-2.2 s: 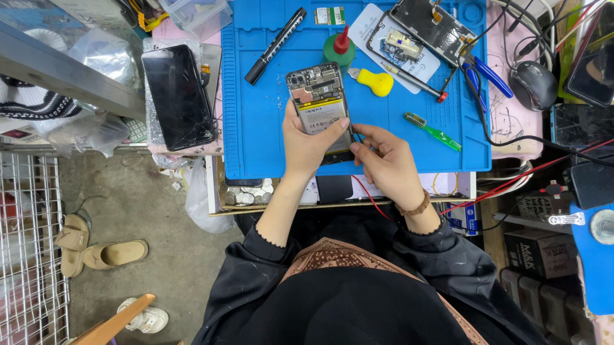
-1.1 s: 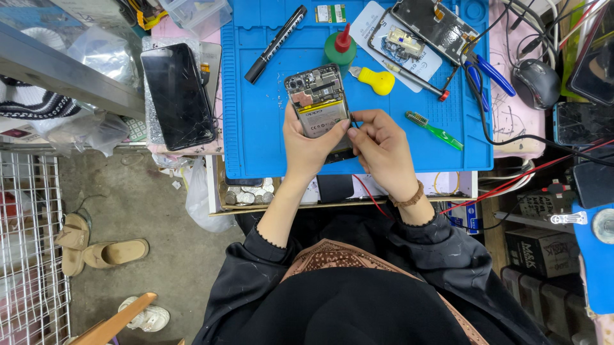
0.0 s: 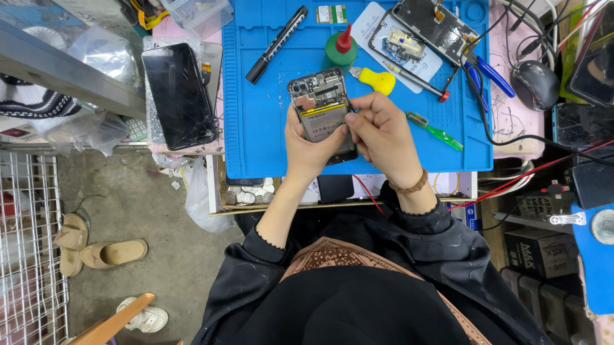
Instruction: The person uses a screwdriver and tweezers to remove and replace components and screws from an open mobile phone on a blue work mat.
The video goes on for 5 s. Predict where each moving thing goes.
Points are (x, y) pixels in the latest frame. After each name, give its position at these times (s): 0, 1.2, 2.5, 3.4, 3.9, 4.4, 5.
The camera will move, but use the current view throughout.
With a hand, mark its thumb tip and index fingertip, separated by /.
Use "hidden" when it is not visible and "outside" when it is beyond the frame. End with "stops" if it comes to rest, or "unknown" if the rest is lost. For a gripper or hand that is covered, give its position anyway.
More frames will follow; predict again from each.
open phone with exposed battery: (324, 116) (323, 127) (323, 128) (323, 127) (324, 129) (324, 128) (316, 118)
black tweezers: (352, 111) (348, 119) (347, 122) (348, 122) (349, 123) (350, 123) (369, 117)
left hand: (347, 126)/(319, 98) (333, 105)/(329, 101) (335, 110)/(329, 105) (335, 111)/(329, 106) (336, 112)/(331, 108) (330, 109)/(327, 104) (295, 92)/(304, 93)
right hand: (352, 116)/(350, 111) (349, 128)/(344, 116) (349, 131)/(343, 119) (350, 135)/(345, 123) (351, 134)/(346, 123) (352, 135)/(348, 117) (365, 119)/(361, 110)

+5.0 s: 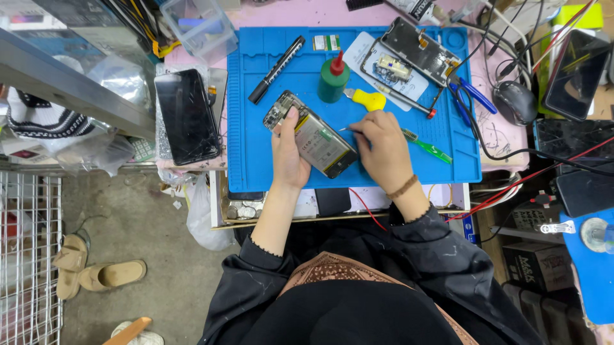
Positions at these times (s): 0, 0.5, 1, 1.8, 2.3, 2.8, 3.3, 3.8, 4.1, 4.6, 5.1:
open phone with exposed battery: (311, 135) (308, 131) (317, 121) (324, 122) (336, 139) (337, 142) (336, 145) (336, 146) (335, 145) (335, 147) (333, 152)
black tweezers: (361, 135) (381, 129) (370, 122) (370, 122) (370, 122) hidden hidden hidden hidden hidden hidden
motherboard cover plate with blue sticker: (392, 70) (392, 70) (391, 65) (392, 56) (344, 102) (336, 112) (334, 114) (332, 116) (334, 114) (335, 119) (333, 124)
left hand: (291, 111)/(299, 112) (284, 113)/(296, 114) (319, 123)/(312, 105) (312, 118)/(316, 104) (330, 132)/(334, 110) (332, 135)/(337, 112) (335, 130)/(341, 114) (331, 128)/(339, 116) (329, 128)/(337, 116) (330, 131)/(337, 120) (329, 129)/(337, 124)
right hand: (356, 135)/(352, 127) (345, 144)/(344, 122) (392, 78)/(390, 64) (406, 55)/(409, 57) (359, 87)/(353, 83) (345, 102)/(342, 98) (342, 105)/(339, 101) (340, 112)/(333, 100) (351, 107)/(350, 82) (349, 119)/(346, 109) (350, 125)/(342, 113)

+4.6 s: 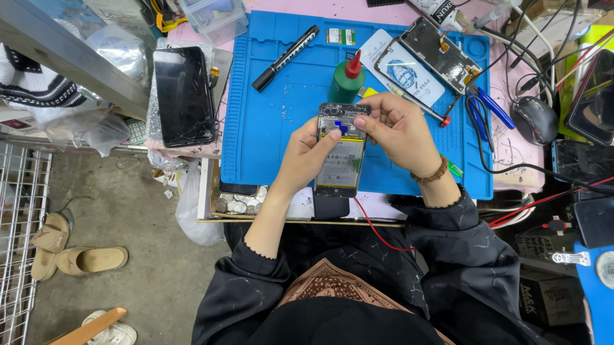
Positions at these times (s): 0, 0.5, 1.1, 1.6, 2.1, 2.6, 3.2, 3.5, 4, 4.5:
open phone with exposed battery: (341, 150) (338, 155) (337, 156) (340, 159) (340, 159) (340, 159) (342, 160) (340, 161) (341, 163) (345, 164)
motherboard cover plate with blue sticker: (343, 121) (340, 125) (340, 130) (342, 135) (341, 133) (342, 132) (344, 133) (343, 137) (344, 136) (350, 135)
left hand: (337, 132)/(345, 121) (336, 130)/(345, 126) (336, 134)/(344, 129) (344, 141)/(347, 132) (342, 133)/(347, 132) (344, 136)/(346, 133) (343, 138)/(347, 132) (344, 142)/(347, 134) (345, 143)/(348, 135) (340, 141)/(348, 140)
right hand: (358, 121)/(356, 110) (359, 128)/(351, 114) (362, 133)/(355, 124) (357, 135)/(351, 130) (355, 132)/(355, 131) (354, 131)/(349, 124) (352, 128)/(353, 129) (353, 126)/(356, 133) (349, 133)/(346, 120) (346, 130)/(346, 127)

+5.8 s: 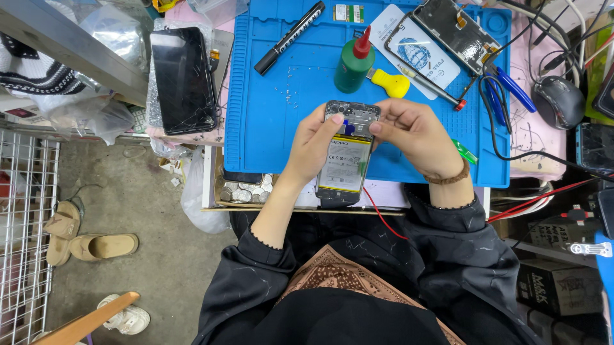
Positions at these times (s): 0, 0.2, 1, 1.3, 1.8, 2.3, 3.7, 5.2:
open phone with exposed battery: (346, 151) (347, 153) (358, 139) (350, 139) (331, 128) (341, 141) (342, 128) (342, 128)
motherboard cover plate with blue sticker: (352, 119) (352, 119) (364, 110) (351, 108) (306, 105) (311, 136) (317, 117) (317, 117)
precision screwdriver with red cap: (432, 85) (432, 85) (432, 85) (432, 85) (432, 85) (433, 92) (367, 126) (428, 145)
left hand: (339, 116)/(351, 114) (339, 116)/(351, 116) (344, 118)/(358, 113) (353, 120)/(356, 105) (303, 120)/(310, 105) (338, 148)/(323, 127) (333, 140)/(333, 128) (385, 165)/(378, 142)
right hand: (374, 128)/(366, 121) (371, 125)/(368, 118) (385, 121)/(381, 104) (390, 111)/(385, 91) (432, 124)/(433, 120) (447, 109)/(454, 102) (396, 134)/(389, 129) (457, 144)/(451, 144)

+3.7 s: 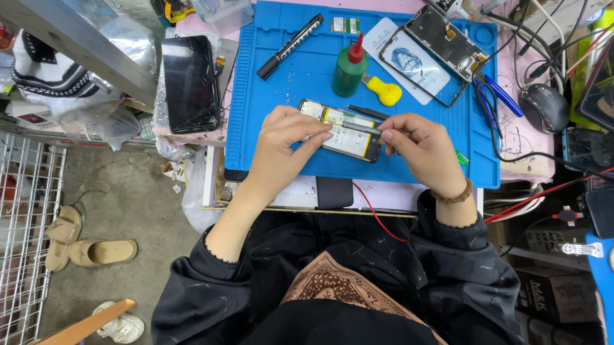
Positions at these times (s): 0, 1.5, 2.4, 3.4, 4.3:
precision screwdriver with red cap: (361, 127) (421, 145) (419, 147) (419, 146) (389, 116)
left hand: (327, 137)/(328, 126) (378, 163)/(371, 141) (377, 163)/(375, 133) (375, 164)/(374, 134) (375, 161)/(375, 143)
right hand: (388, 134)/(381, 130) (446, 144)/(440, 144) (442, 146)/(437, 147) (442, 143)/(439, 145) (391, 117)/(398, 101)

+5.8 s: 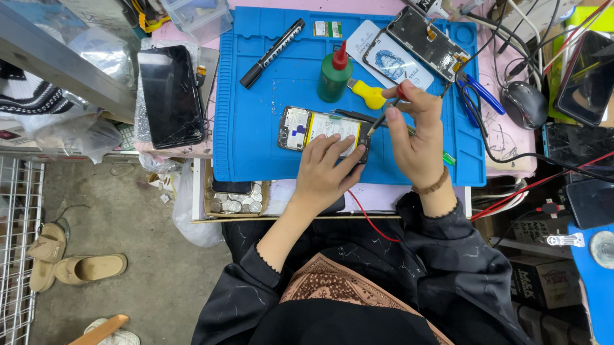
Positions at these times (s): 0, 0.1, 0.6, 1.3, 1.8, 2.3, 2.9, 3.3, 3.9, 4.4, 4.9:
precision screwdriver with red cap: (384, 114) (380, 116) (377, 118) (378, 120) (371, 122) (369, 118) (388, 116) (379, 110) (387, 118) (384, 118) (384, 111)
green bottle with red nozzle: (335, 76) (335, 76) (335, 76) (335, 76) (335, 76) (335, 76) outside (244, 1) stops
left hand: (360, 166)/(361, 148) (359, 166)/(361, 148) (359, 168)/(361, 149) (400, 306)/(399, 284) (403, 334)/(402, 309) (345, 107)/(320, 44) (265, 9)/outside (269, 34)/outside (313, 157)/(298, 103) (316, 156)/(294, 118) (315, 156)/(293, 120)
right hand: (386, 115)/(405, 89) (383, 124)/(397, 103) (378, 123)/(391, 101) (378, 122)/(391, 102) (368, 132)/(378, 110) (368, 127)/(376, 102) (388, 124)/(400, 100) (379, 125)/(389, 100) (383, 129)/(407, 107) (378, 117)/(401, 100) (384, 121)/(403, 96)

